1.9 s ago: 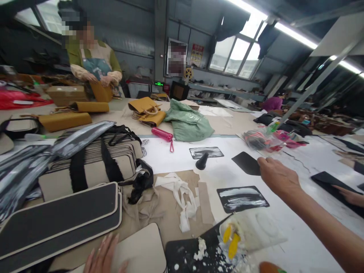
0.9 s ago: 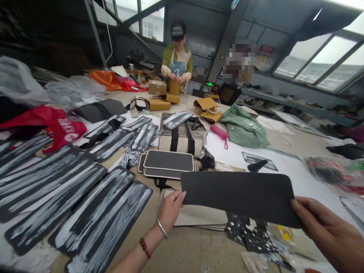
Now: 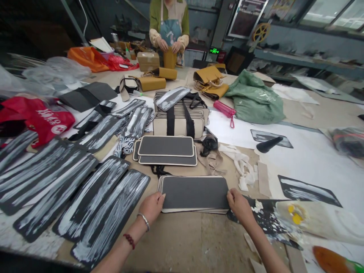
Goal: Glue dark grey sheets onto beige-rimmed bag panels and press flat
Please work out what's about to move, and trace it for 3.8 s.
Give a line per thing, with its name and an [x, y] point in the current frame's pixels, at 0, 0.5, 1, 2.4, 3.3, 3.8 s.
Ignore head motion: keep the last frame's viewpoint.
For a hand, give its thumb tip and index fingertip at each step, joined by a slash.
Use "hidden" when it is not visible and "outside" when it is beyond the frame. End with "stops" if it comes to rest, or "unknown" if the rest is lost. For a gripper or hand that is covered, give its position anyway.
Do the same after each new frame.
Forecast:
left hand: [163, 195]/[161, 205] [165, 197]/[161, 205] [165, 198]/[162, 205] [160, 198]/[159, 203] [183, 192]/[181, 177] [183, 194]/[181, 178]

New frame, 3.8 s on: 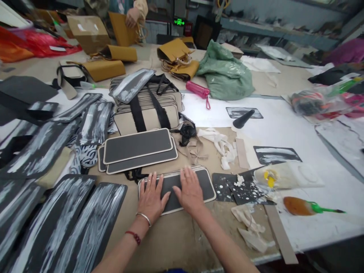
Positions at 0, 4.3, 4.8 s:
dark grey sheet: [176, 190] [189, 199] [185, 196]
beige bag panel: [176, 190] [188, 200] [184, 198]
left hand: [168, 192]/[163, 176] [138, 199]/[146, 200] [137, 201]/[136, 198]
right hand: [176, 187]/[182, 170] [218, 189]/[222, 172] unknown

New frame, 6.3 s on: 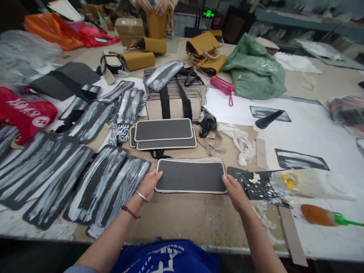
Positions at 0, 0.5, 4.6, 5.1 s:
dark grey sheet: [191, 176] [193, 177] [162, 132] [162, 132]
beige bag panel: [191, 176] [193, 177] [162, 132] [162, 132]
left hand: [166, 171]/[167, 169] [165, 172]/[167, 169] [231, 146]/[222, 135] [204, 139]/[201, 138]
right hand: [222, 176]/[219, 177] [217, 183]/[220, 182] unknown

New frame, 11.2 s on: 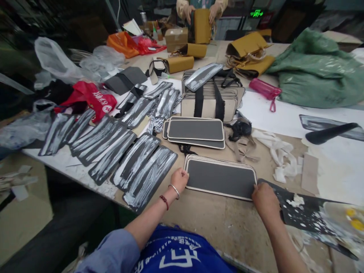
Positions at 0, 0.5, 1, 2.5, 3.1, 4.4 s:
left hand: [187, 175]/[187, 177] [186, 176]/[186, 178] [189, 176]/[187, 178] [188, 174]/[188, 178] [190, 175]/[189, 179] [216, 176]/[214, 161]
right hand: [256, 186]/[258, 189] [256, 186]/[258, 188] [257, 186]/[258, 188] [257, 186]/[258, 188] [259, 186]/[259, 188] [245, 181]/[252, 179]

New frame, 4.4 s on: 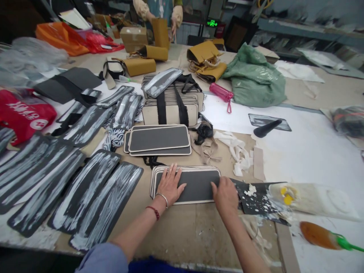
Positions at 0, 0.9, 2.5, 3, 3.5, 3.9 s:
dark grey sheet: [189, 186] [191, 183] [188, 188] [157, 162] [149, 136] [149, 136]
beige bag panel: [189, 186] [189, 186] [188, 188] [156, 162] [149, 136] [149, 136]
left hand: [184, 184]/[181, 169] [183, 183]/[180, 166] [157, 190]/[160, 188] [128, 157]/[130, 152] [147, 167]/[144, 155] [185, 190]/[188, 178]
right hand: [210, 184]/[215, 179] [204, 179]/[209, 164] [173, 202]/[173, 193] [185, 189]/[190, 175] [185, 188]/[192, 171] [202, 180]/[203, 168]

